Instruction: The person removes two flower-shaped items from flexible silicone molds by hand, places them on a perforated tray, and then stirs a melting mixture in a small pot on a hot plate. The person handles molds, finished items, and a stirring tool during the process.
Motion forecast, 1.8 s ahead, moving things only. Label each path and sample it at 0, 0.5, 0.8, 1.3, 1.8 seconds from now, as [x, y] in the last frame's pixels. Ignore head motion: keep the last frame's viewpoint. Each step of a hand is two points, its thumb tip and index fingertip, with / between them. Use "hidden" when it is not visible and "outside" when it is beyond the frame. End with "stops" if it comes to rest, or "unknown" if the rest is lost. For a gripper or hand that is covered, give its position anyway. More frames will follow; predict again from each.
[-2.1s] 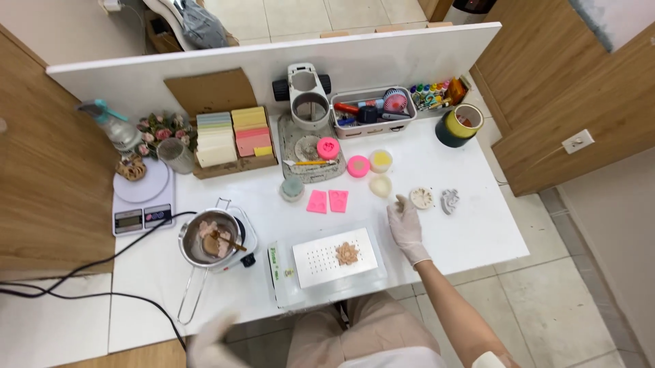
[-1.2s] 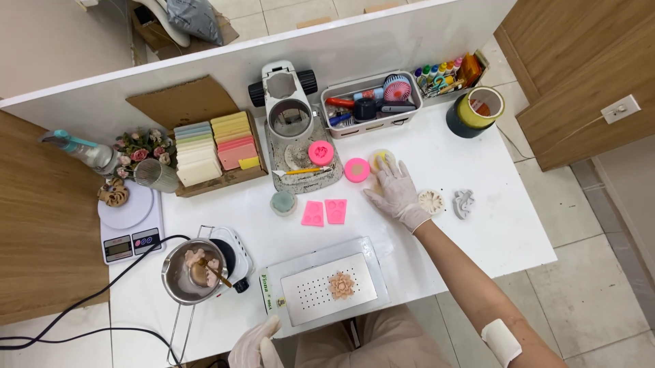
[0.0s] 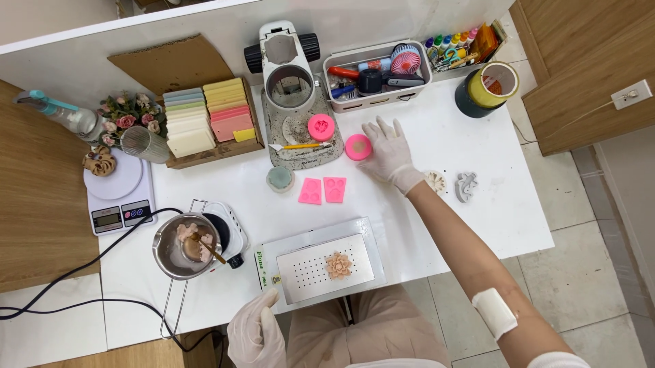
round pink mold with greenish filling: [358, 147] [358, 136] [354, 118] stops
left hand: [265, 306]/[272, 295] [257, 297]/[264, 285] [260, 296]/[265, 281] [267, 292]/[270, 280] [267, 297]/[270, 285]
right hand: [358, 164]/[365, 123] [354, 151]/[364, 124] [341, 129]/[364, 115] [373, 150]/[408, 112] [374, 143]/[402, 123]

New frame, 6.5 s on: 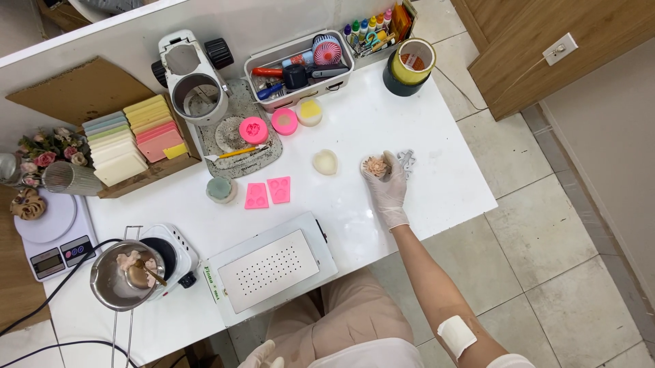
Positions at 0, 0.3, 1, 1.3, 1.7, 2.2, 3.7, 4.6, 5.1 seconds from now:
right hand: [364, 172]/[386, 153] [363, 174]/[384, 155] [365, 175]/[386, 156] [370, 177]/[385, 156] [372, 180]/[380, 154] [367, 179]/[378, 154] [370, 181]/[375, 156] stops

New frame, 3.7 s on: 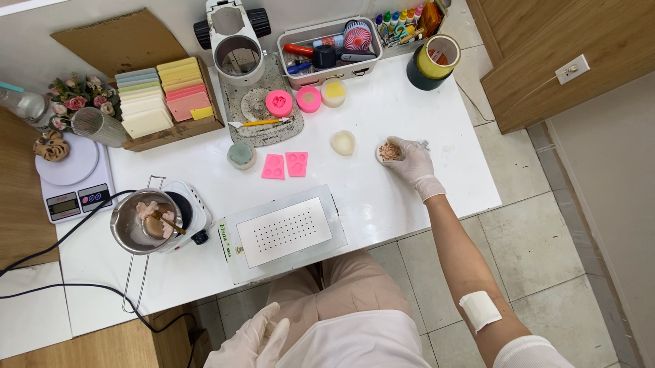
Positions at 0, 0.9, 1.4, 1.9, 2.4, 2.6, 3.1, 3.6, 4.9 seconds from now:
gold stirring spoon: [169, 223] [169, 223] [169, 223] [169, 223] [169, 223] [169, 223] [169, 223] [151, 219] [152, 222]
left hand: [285, 322]/[270, 305] [284, 326]/[269, 307] [284, 325]/[270, 303] [287, 324]/[273, 303] [284, 317]/[272, 300] [252, 304]/[242, 295] [147, 289]/[93, 284] [154, 277]/[125, 266] [159, 275]/[128, 258]
right hand: [384, 163]/[391, 139] [382, 159]/[388, 136] [381, 158]/[388, 136] [382, 159]/[388, 137] [388, 157]/[391, 150] [366, 165]/[366, 158] [193, 261]/[159, 228] [139, 221]/[133, 219] [159, 227]/[148, 223]

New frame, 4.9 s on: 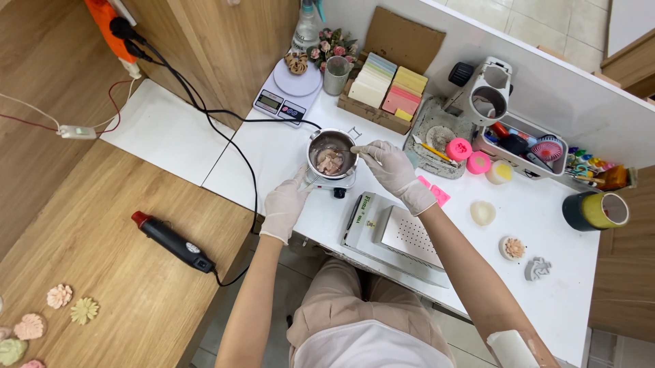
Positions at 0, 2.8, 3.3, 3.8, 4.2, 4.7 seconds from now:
right hand: [362, 158]/[355, 151] [354, 151]/[348, 144] [355, 153]/[352, 147] [355, 152]/[359, 149] [355, 147]/[353, 142] [355, 145]/[354, 143]

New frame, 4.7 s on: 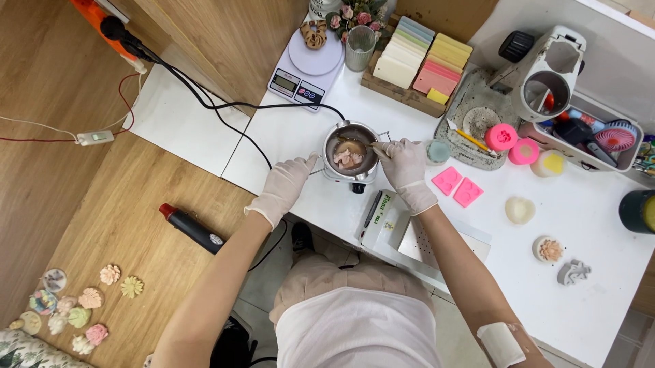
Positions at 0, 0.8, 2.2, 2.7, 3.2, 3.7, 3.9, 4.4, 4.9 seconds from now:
small steel pot with wire handle: [351, 150] [352, 155] [352, 154] [350, 156] [349, 157] [350, 160] [350, 164] [350, 168] [356, 162]
gold stirring spoon: [364, 144] [366, 142] [361, 149] [360, 151] [359, 156] [359, 158] [360, 159] [370, 160] [389, 167]
left hand: [291, 176]/[313, 151] [288, 174]/[313, 150] [289, 173]/[315, 150] [289, 163]/[314, 142] [294, 149]/[316, 135] [298, 137]/[317, 132] [306, 132]/[323, 130] [314, 131]/[327, 131] [298, 161]/[319, 143]
right hand: [374, 150]/[374, 147] [377, 147]/[376, 142] [371, 153]/[373, 150] [369, 158]/[367, 153] [368, 162]/[365, 158] [367, 165]/[361, 159] [368, 164]/[362, 161] [380, 165]/[376, 160] [401, 179]/[397, 169]

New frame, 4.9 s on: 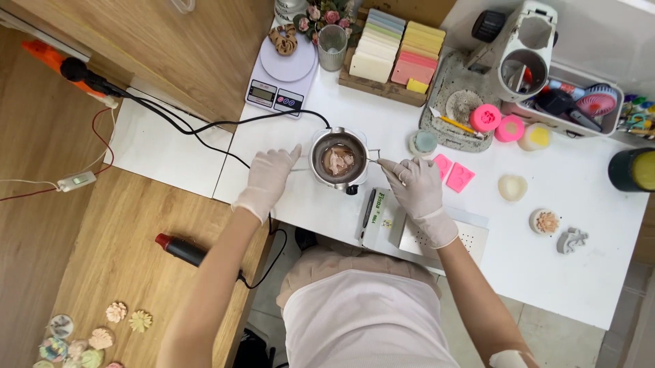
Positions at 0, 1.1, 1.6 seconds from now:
gold stirring spoon: [372, 160] [336, 141] [341, 145]
left hand: [280, 165]/[299, 143] [325, 199]/[328, 212] [328, 201]/[331, 214]
right hand: [386, 171]/[380, 161] [353, 142]/[363, 137] [366, 145]/[352, 137]

